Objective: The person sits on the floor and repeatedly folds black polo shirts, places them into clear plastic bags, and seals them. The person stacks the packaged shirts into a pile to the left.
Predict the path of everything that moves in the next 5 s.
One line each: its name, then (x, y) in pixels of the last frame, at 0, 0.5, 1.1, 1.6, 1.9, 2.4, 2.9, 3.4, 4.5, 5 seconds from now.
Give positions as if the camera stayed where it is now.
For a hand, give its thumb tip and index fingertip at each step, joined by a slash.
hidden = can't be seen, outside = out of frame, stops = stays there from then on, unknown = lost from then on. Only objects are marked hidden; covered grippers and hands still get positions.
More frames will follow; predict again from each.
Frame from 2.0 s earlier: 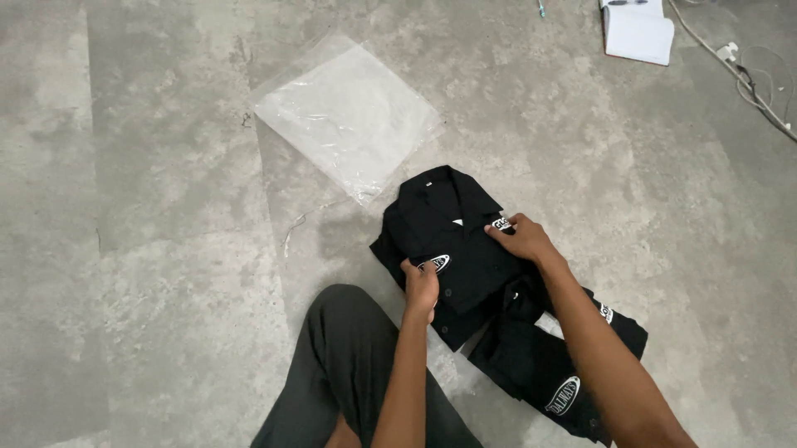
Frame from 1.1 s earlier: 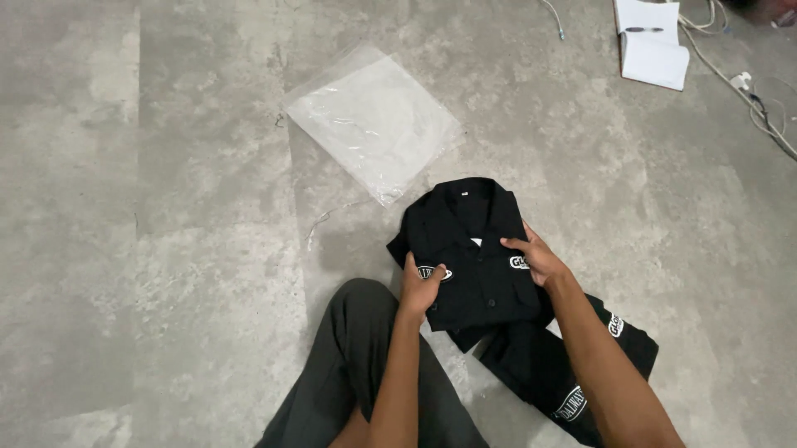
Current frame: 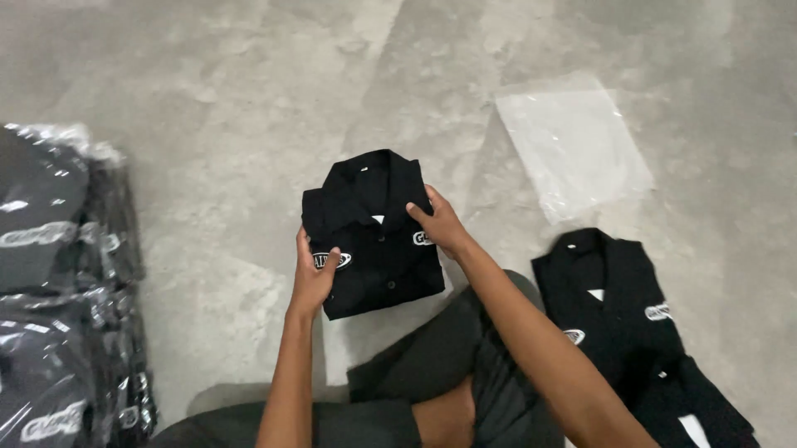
folded black collared shirt: (372, 236) (333, 259) (334, 257) (332, 261) (335, 283) (335, 253) (335, 254) (337, 250) (334, 250) (344, 242)
left hand: (339, 250)/(310, 219) (272, 260)/(271, 257) (266, 251)/(269, 252) (267, 270)/(270, 281) (308, 313)/(287, 319) (306, 310)/(299, 310) (305, 311)/(291, 307) (313, 320)/(304, 322) (342, 300)/(330, 272) (495, 228)/(495, 214)
right hand: (403, 203)/(406, 183) (364, 222)/(369, 216) (358, 234)/(365, 238) (384, 254)/(387, 259) (391, 280)/(395, 278) (400, 279)/(397, 269) (396, 286)/(396, 273) (399, 280)/(402, 272) (388, 273)/(404, 278) (517, 205)/(525, 197)

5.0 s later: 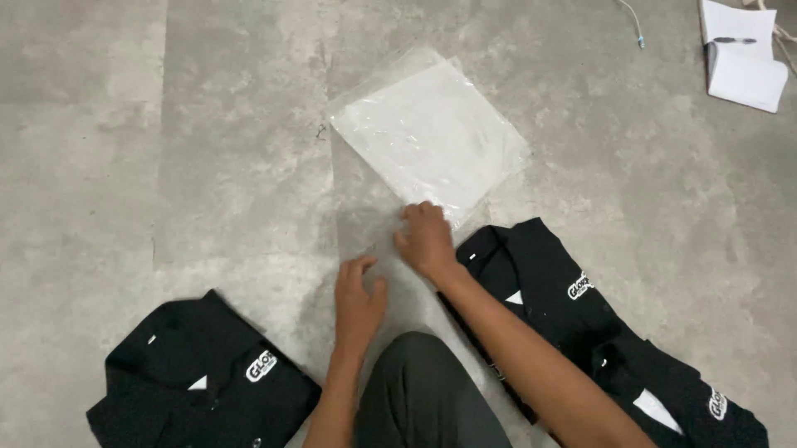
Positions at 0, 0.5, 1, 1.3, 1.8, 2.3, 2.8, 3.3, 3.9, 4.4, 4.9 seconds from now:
folded black collared shirt: (203, 386) (203, 386) (203, 386) (203, 386) (203, 386) (203, 386) (203, 386) (203, 386) (203, 386) (239, 383) (243, 338)
clear plastic bag: (430, 137) (433, 130) (432, 136) (429, 142) (424, 173) (280, 309) (178, 444) (159, 447) outside outside outside
left hand: (381, 278)/(376, 260) (409, 206)/(408, 191) (399, 170)/(395, 154) (381, 119)/(387, 119) (307, 147)/(347, 164) (198, 332)/(206, 322) outside outside outside outside outside
right hand: (399, 233)/(405, 218) (442, 189)/(440, 195) (463, 180)/(460, 182) (460, 208)/(456, 208) (407, 256)/(402, 247) (238, 444)/(239, 406) (173, 396)/(186, 393) (129, 354)/(60, 413) (239, 382)/(235, 352) (196, 349)/(243, 317) (237, 325)/(244, 288)

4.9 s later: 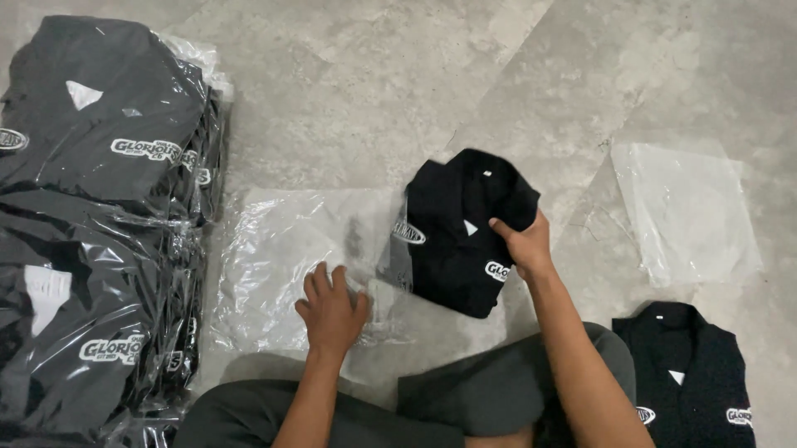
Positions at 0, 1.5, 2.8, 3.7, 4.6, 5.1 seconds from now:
folded black collared shirt: (463, 234) (505, 241) (493, 252) (498, 256) (499, 265) (453, 267)
clear plastic bag: (311, 268) (322, 248) (315, 250) (315, 250) (315, 250) (320, 238)
left hand: (361, 296)/(342, 273) (366, 281)/(356, 259) (483, 264)/(460, 248) (497, 273)/(480, 245) (463, 296)/(472, 303) (373, 273)/(366, 262)
right hand: (488, 220)/(508, 201) (524, 244)/(528, 225) (489, 242)/(521, 220) (472, 245)/(523, 222) (490, 284)/(530, 225) (464, 296)/(467, 220)

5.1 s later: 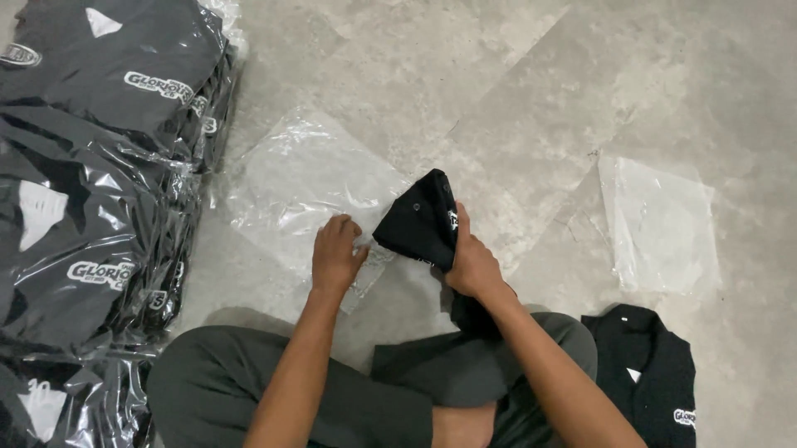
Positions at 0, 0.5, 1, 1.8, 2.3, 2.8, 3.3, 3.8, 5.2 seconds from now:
folded black collared shirt: (442, 246) (434, 256) (415, 261) (388, 230) (376, 215) (370, 202) (343, 181) (310, 172) (339, 173)
clear plastic bag: (318, 205) (316, 185) (329, 177) (341, 179) (328, 170) (321, 170) (319, 169) (299, 165) (338, 180)
left hand: (364, 246)/(359, 236) (351, 214)/(351, 216) (374, 212)/(374, 209) (385, 269)/(346, 265) (375, 265)/(356, 249) (373, 263)/(353, 245) (373, 261)/(353, 245) (373, 259)/(350, 246) (364, 278)/(354, 270)
right hand: (450, 273)/(461, 202) (453, 282)/(454, 211) (417, 281)/(428, 219) (391, 247)/(409, 198) (372, 229)/(393, 182) (365, 215)/(392, 179) (337, 186)/(344, 138) (315, 167)/(315, 121) (313, 230)/(319, 165)

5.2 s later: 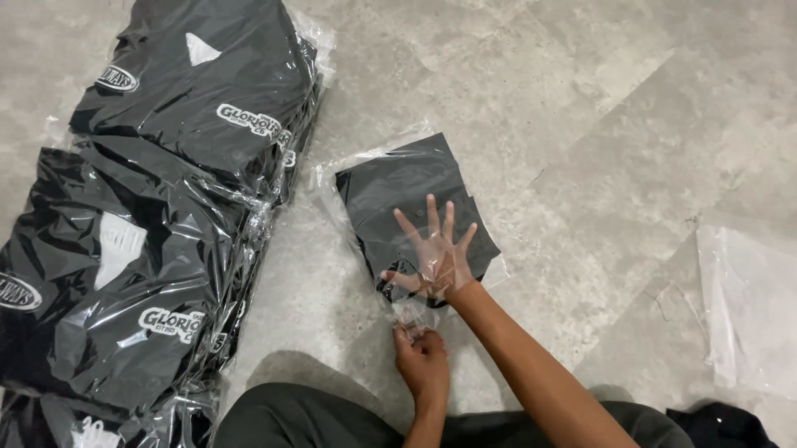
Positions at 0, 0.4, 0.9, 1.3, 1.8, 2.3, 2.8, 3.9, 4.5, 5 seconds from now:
folded black collared shirt: (413, 218) (392, 201) (394, 205) (400, 202) (484, 223) (484, 223) (484, 223) (483, 219) (479, 215) (477, 212)
clear plastic bag: (411, 224) (392, 213) (403, 218) (409, 213) (482, 234) (482, 237) (482, 237) (480, 222) (477, 217) (476, 214)
left hand: (425, 333)/(413, 319) (421, 325)/(404, 313) (404, 319)/(369, 308) (406, 302)/(362, 266) (422, 309)/(399, 276) (402, 325)/(393, 315) (402, 315)/(456, 288) (425, 298)/(432, 298) (416, 266)/(419, 274) (422, 265)/(401, 263)
right hand: (379, 276)/(396, 209) (364, 262)/(370, 197) (499, 280)/(497, 261) (508, 251)/(508, 252) (547, 325)/(546, 317) (572, 341)/(573, 328) (563, 324)/(552, 304) (559, 303)/(559, 306) (553, 272)/(552, 283) (544, 273)/(552, 274)

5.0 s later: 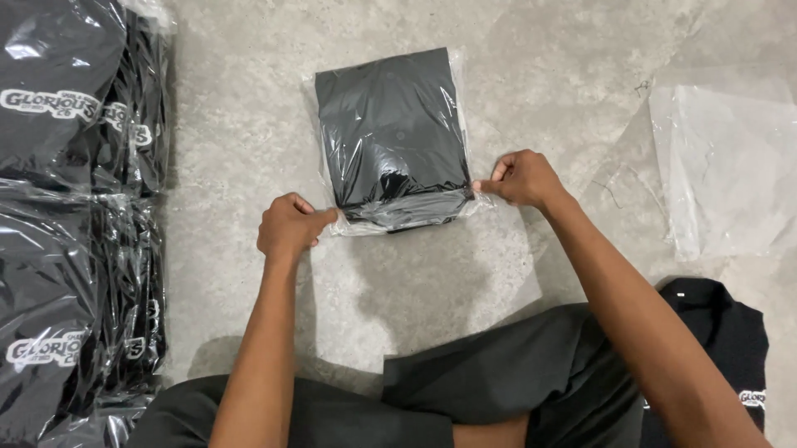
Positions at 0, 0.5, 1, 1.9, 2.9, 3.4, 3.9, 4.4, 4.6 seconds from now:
folded black collared shirt: (394, 141) (397, 143) (390, 138) (393, 139) (391, 140) (389, 137) (397, 138) (382, 145) (410, 191)
clear plastic bag: (394, 143) (397, 146) (390, 141) (393, 141) (391, 142) (389, 138) (400, 142) (385, 146) (413, 193)
left hand: (338, 216)/(314, 219) (317, 199)/(296, 194) (397, 188)/(397, 147) (402, 191)/(399, 146) (403, 188)/(398, 145) (403, 181)/(395, 142) (434, 231)/(438, 219) (418, 192)/(415, 172) (379, 199)/(376, 188)
right hand: (483, 190)/(492, 190) (497, 164)/(489, 154) (407, 189)/(408, 137) (404, 197)/(405, 139) (405, 194)/(403, 138) (402, 185)/(402, 134) (448, 90)/(472, 88) (452, 168)/(458, 144) (512, 233)/(477, 202)

